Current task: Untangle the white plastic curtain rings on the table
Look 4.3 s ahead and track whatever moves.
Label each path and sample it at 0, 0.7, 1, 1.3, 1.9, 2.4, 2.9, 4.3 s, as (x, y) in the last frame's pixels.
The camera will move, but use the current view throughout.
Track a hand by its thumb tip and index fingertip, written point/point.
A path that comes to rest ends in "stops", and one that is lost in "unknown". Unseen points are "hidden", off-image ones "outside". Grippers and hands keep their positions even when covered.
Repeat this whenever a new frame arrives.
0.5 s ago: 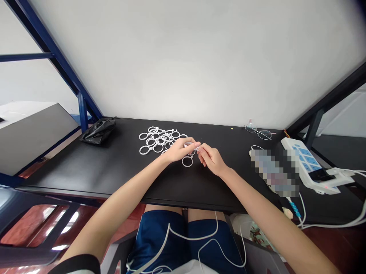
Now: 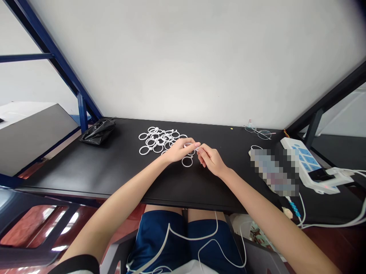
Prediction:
pile of white plastic curtain rings: (160, 140) (160, 140) (160, 140) (160, 140) (160, 140) (164, 142) (166, 143) (179, 143)
small tangled bunch of white curtain rings: (189, 155) (189, 155) (189, 155) (189, 155) (188, 153) (188, 154) (189, 155) (202, 153)
left hand: (200, 143)/(195, 151) (200, 144)/(193, 152) (198, 140)/(192, 151) (196, 144)/(193, 149) (190, 145)/(195, 147) (163, 126)/(161, 122) (172, 136)/(166, 129) (154, 155)/(155, 157)
right hand: (200, 149)/(199, 156) (199, 150)/(200, 158) (198, 151)/(199, 159) (197, 151)/(196, 157) (193, 153)/(193, 154) (194, 152)/(194, 154) (195, 151)/(194, 145) (193, 132)/(194, 128)

